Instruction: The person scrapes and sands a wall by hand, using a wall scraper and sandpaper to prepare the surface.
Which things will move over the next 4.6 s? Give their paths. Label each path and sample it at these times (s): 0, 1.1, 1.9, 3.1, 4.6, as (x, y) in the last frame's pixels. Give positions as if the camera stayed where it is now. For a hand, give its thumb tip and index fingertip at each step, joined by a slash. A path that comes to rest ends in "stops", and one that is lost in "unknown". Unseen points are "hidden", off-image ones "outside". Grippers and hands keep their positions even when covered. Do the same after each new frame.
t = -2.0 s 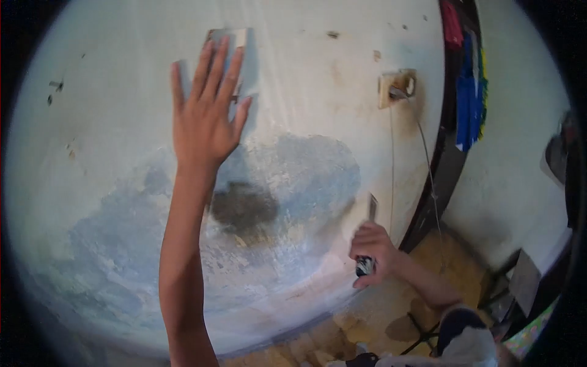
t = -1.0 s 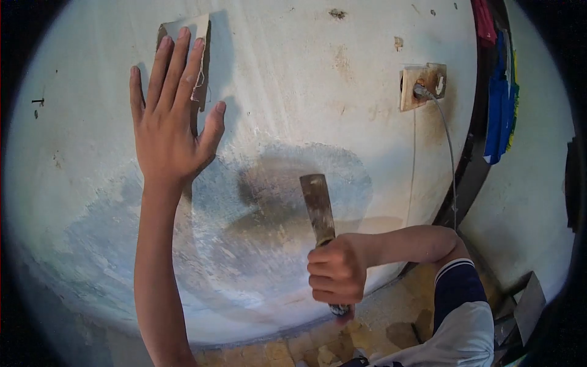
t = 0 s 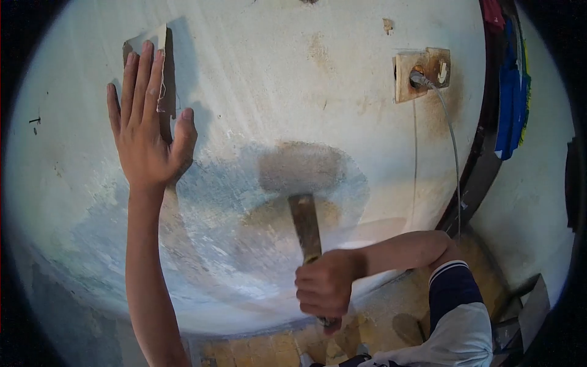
metal wall scraper: (313, 257) (322, 219) (304, 237) (320, 216) (319, 246)
left hand: (183, 106)/(169, 50) (176, 104)/(165, 54) (174, 104)/(164, 53) (173, 104)/(166, 53) (164, 98)/(158, 60)
right hand: (310, 305)/(318, 269) (310, 296)/(323, 256) (308, 315)/(307, 280) (310, 288)/(318, 256) (307, 304)/(320, 268)

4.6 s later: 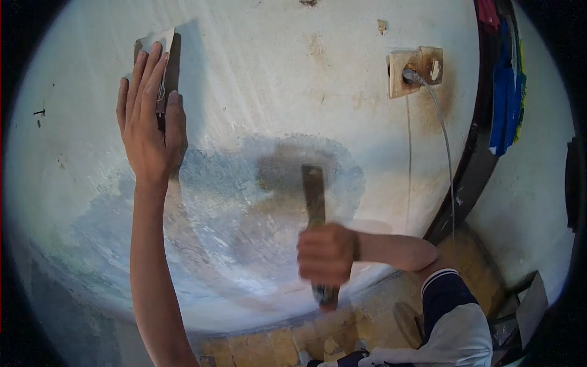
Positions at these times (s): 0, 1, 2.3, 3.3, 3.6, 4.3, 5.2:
folded sandpaper: (155, 68) (270, 323) (261, 320) (281, 312) (289, 308) (291, 310) (286, 327)
metal wall scraper: (318, 231) (355, 340) (338, 277) (356, 234) (353, 252) (329, 307) (336, 327)
left hand: (174, 90)/(169, 54) (262, 316)/(256, 301) (256, 325)/(247, 316) (280, 323)/(279, 316) (287, 317)/(288, 312) (289, 317)/(289, 308) (276, 331)/(277, 326)
right hand: (307, 288)/(319, 253) (344, 348)/(353, 335) (307, 312)/(318, 304) (347, 270)/(350, 262) (342, 283)/(352, 274) (316, 314)/(322, 298) (321, 328)/(328, 326)

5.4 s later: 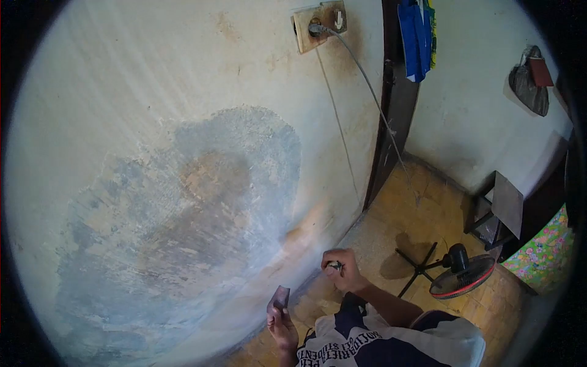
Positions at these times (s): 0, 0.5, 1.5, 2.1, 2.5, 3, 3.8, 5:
folded sandpaper: (279, 301) (282, 295) (271, 307) (261, 324) (227, 251) (282, 132) (296, 349) (314, 359)
metal wall scraper: (335, 266) (305, 189) (307, 203) (331, 215) (383, 261) (390, 259) (330, 277) (292, 262)
left hand: (275, 309)/(275, 302) (273, 304)/(274, 299) (264, 319)/(267, 311) (261, 334)/(259, 326) (235, 273)/(232, 260) (283, 168)/(287, 141) (300, 348)/(298, 340) (314, 361)/(311, 362)
right hand: (324, 273)/(328, 270) (296, 238)/(303, 216) (302, 242)/(308, 223) (324, 218)/(329, 215) (376, 266)/(380, 261) (385, 262)/(389, 259) (324, 286)/(325, 278) (295, 285)/(297, 279)

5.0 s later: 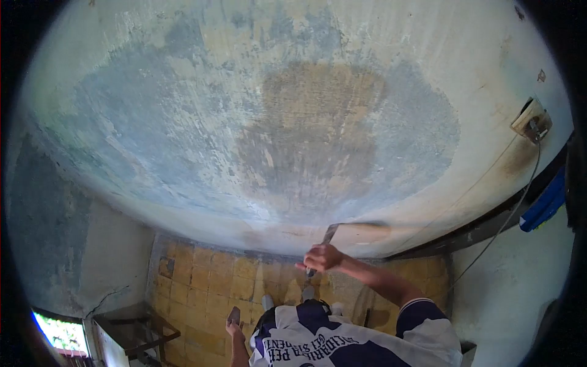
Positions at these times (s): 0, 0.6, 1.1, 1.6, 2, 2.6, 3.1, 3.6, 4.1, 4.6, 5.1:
folded sandpaper: (234, 317) (234, 315) (237, 298) (246, 276) (310, 238) (277, 254) (256, 263) (260, 271) (273, 271) (270, 275) (277, 280)
metal wall scraper: (322, 249) (332, 247) (331, 247) (348, 248) (359, 298) (350, 300) (359, 245) (357, 252) (352, 253) (359, 248) (359, 249)
left hand: (232, 318)/(229, 316) (230, 317)/(227, 313) (233, 302)/(231, 298) (245, 281)/(243, 276) (302, 248)/(313, 240) (297, 270)/(310, 271) (251, 269)/(256, 264) (258, 278)/(260, 272) (265, 277)/(266, 274) (262, 281)/(263, 278) (270, 285)/(275, 279)
right hand: (302, 266)/(309, 265) (312, 263)/(317, 263) (309, 270)/(313, 267) (343, 250)/(350, 246) (350, 298)/(358, 296) (354, 318)/(351, 307) (358, 246)/(344, 249) (367, 248)/(358, 256) (360, 249)/(347, 258) (366, 245)/(352, 257) (366, 245)/(349, 255)

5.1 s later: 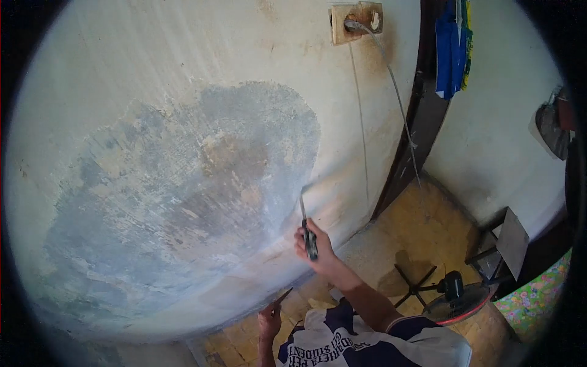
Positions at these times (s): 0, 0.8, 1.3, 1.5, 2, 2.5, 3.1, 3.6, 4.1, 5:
folded sandpaper: (281, 298) (278, 304) (274, 301) (272, 302) (263, 287) (267, 273) (267, 276) (268, 281) (267, 288) (244, 314)
metal wall scraper: (306, 227) (337, 252) (301, 217) (301, 231) (309, 226) (312, 230) (317, 196) (319, 183) (323, 164) (319, 247)
left hand: (279, 306)/(279, 299) (277, 310)/(276, 306) (275, 307)/(272, 302) (273, 307)/(270, 302) (266, 292)/(263, 288) (271, 280)/(266, 273) (271, 283)/(268, 277) (272, 287)/(270, 283) (272, 294)/(268, 289) (249, 321)/(248, 317)
right hand: (309, 220)/(302, 237) (314, 260)/(322, 254) (293, 264)/(299, 243) (297, 260)/(301, 245) (301, 249)/(303, 240) (311, 252)/(312, 243) (322, 243)/(317, 236) (317, 223)/(317, 214) (321, 205)/(323, 191) (301, 252)/(307, 242)

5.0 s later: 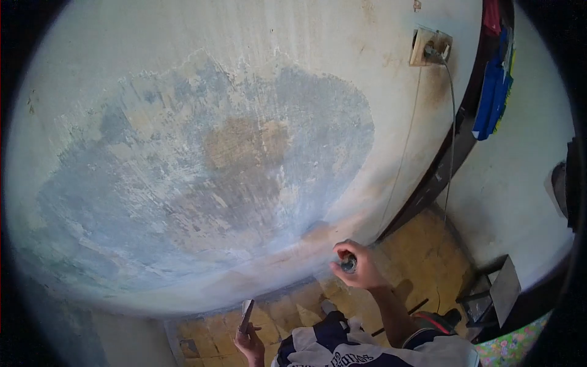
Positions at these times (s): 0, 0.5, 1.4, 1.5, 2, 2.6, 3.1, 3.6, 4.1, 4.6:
folded sandpaper: (246, 316) (234, 322) (248, 305) (255, 302) (265, 304) (270, 308) (239, 313) (224, 307) stops
metal wall scraper: (349, 262) (328, 284) (332, 230) (329, 244) (327, 239) (309, 283) (354, 247) (313, 250) (319, 249) (320, 253)
left hand: (250, 323)/(249, 318) (234, 333)/(234, 326) (249, 312)/(248, 306) (256, 308)/(255, 303) (267, 311)/(265, 306) (274, 317)/(272, 309) (241, 322)/(240, 317) (225, 314)/(225, 307) stops
right hand: (330, 265)/(337, 255) (312, 287)/(323, 278) (319, 256)/(326, 255) (322, 267)/(326, 263) (321, 269)/(325, 264) (309, 291)/(306, 282) (346, 274)/(350, 260) (310, 251)/(307, 260) (321, 244)/(314, 256) (322, 245)/(314, 257)

